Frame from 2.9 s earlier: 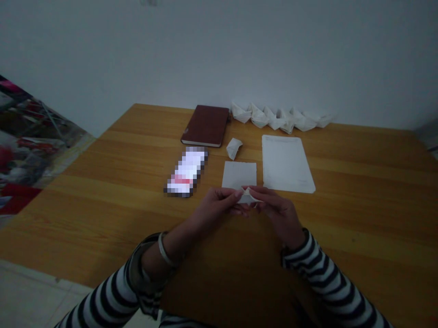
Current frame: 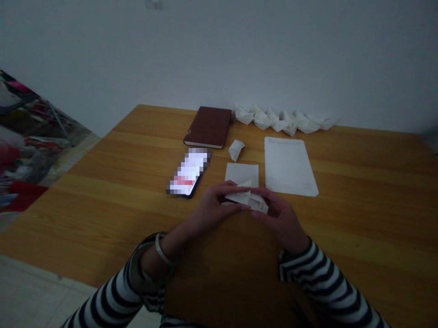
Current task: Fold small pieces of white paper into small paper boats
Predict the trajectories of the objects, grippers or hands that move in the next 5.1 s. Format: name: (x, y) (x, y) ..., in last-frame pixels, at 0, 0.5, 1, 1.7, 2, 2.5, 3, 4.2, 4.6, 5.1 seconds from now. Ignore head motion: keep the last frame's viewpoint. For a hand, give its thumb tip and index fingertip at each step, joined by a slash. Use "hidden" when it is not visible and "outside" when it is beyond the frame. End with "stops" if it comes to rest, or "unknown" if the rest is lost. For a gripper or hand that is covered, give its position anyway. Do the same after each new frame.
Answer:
left hand: (248, 209)/(251, 191) (248, 208)/(249, 188) (247, 205)/(249, 191) (247, 209)/(253, 202) (244, 202)/(249, 197) (245, 206)/(250, 194) (246, 206)/(252, 202) (249, 202)/(246, 183) (241, 190)/(240, 190) (249, 207)/(249, 195)
right hand: (252, 214)/(253, 192) (253, 211)/(256, 187) (255, 209)/(255, 188) (253, 214)/(257, 201) (260, 205)/(262, 201) (260, 206)/(257, 196) (259, 205)/(261, 203) (260, 200)/(259, 193) (258, 201)/(257, 198) (254, 209)/(253, 198)

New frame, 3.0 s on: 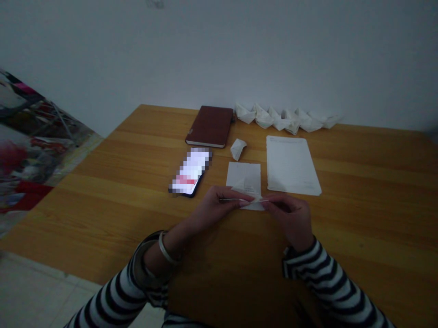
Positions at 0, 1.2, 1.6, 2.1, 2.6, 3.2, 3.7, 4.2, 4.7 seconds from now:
left hand: (248, 205)/(254, 201) (251, 202)/(248, 182) (243, 189)/(242, 189) (251, 206)/(251, 194) (249, 205)/(248, 193) (249, 203)/(251, 201) (248, 200)/(254, 199) (252, 205)/(254, 189) (249, 203)/(246, 201)
right hand: (261, 204)/(263, 202) (262, 199)/(261, 193) (260, 200)/(259, 198) (256, 208)/(256, 197) (259, 204)/(258, 197) (260, 202)/(259, 203) (261, 197)/(259, 199) (264, 197)/(261, 191) (261, 198)/(263, 196)

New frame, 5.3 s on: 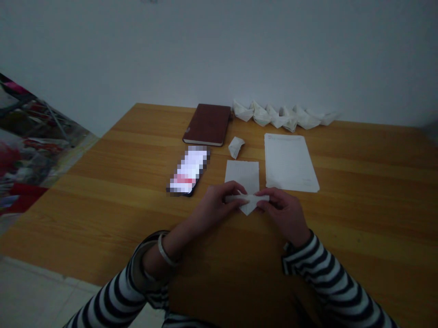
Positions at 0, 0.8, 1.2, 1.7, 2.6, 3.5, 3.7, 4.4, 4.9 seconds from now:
small folded white paper: (248, 202) (270, 191) (266, 195) (254, 197) (251, 195) (247, 194) (251, 197) (246, 204) (246, 209)
left hand: (247, 202)/(246, 196) (254, 215)/(276, 193) (257, 219)/(273, 192) (242, 190)/(247, 190) (249, 193)/(257, 190) (244, 192)/(241, 193) (251, 205)/(251, 197) (250, 196)/(247, 208) (251, 199)/(245, 213)
right hand: (258, 203)/(256, 196) (261, 199)/(273, 178) (268, 196)/(264, 186) (264, 202)/(250, 192) (254, 201)/(259, 190) (261, 195)/(254, 188) (260, 193)/(253, 197) (248, 206)/(248, 191) (249, 207)/(245, 188)

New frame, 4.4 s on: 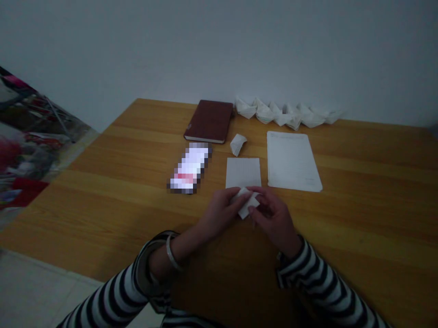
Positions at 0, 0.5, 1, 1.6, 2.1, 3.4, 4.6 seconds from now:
small folded white paper: (247, 202) (248, 207) (255, 198) (254, 197) (253, 198) (252, 197) (255, 193)
left hand: (252, 195)/(249, 207) (253, 198)/(247, 211) (253, 210)/(258, 194) (250, 203)/(254, 188) (249, 195)/(251, 200) (250, 196)/(253, 192) (250, 200)/(252, 194)
right hand: (250, 205)/(250, 190) (251, 205)/(247, 186) (263, 194)/(261, 192) (260, 200)/(257, 191) (260, 200)/(260, 203) (261, 199)/(256, 194) (260, 198)/(261, 196)

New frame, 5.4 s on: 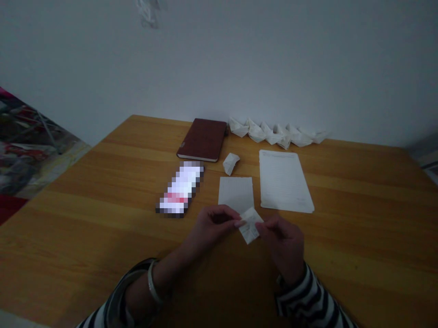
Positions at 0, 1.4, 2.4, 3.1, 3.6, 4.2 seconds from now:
left hand: (245, 224)/(241, 222) (243, 216)/(249, 222) (237, 211)/(237, 230) (239, 216)/(237, 217) (236, 210)/(236, 213) (239, 222)/(241, 233)
right hand: (257, 224)/(261, 234) (258, 221)/(261, 226) (247, 225)/(251, 234) (251, 220)/(249, 224) (252, 223)/(255, 231) (251, 222)/(256, 230)

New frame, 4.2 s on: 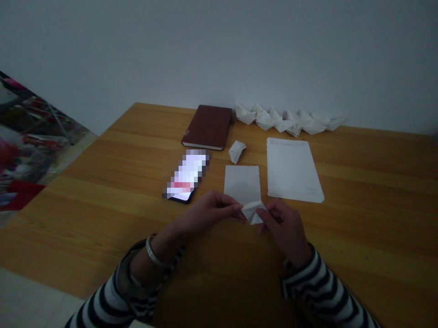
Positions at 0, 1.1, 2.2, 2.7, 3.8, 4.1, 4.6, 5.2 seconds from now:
small folded white paper: (253, 212) (250, 218) (247, 214) (250, 216) (250, 215) (250, 212) (252, 204) (249, 204)
left hand: (245, 209)/(247, 220) (249, 210)/(242, 223) (247, 203)/(243, 216) (252, 215)/(253, 214) (255, 227)/(255, 208) (247, 209)/(253, 202) (249, 212)/(250, 196) (242, 204)/(246, 195)
right hand: (257, 210)/(262, 218) (252, 213)/(250, 207) (256, 215)/(253, 203) (259, 213)/(262, 209) (261, 210)/(262, 211) (262, 209)/(259, 210) (263, 206)/(257, 204) (258, 210)/(256, 199)

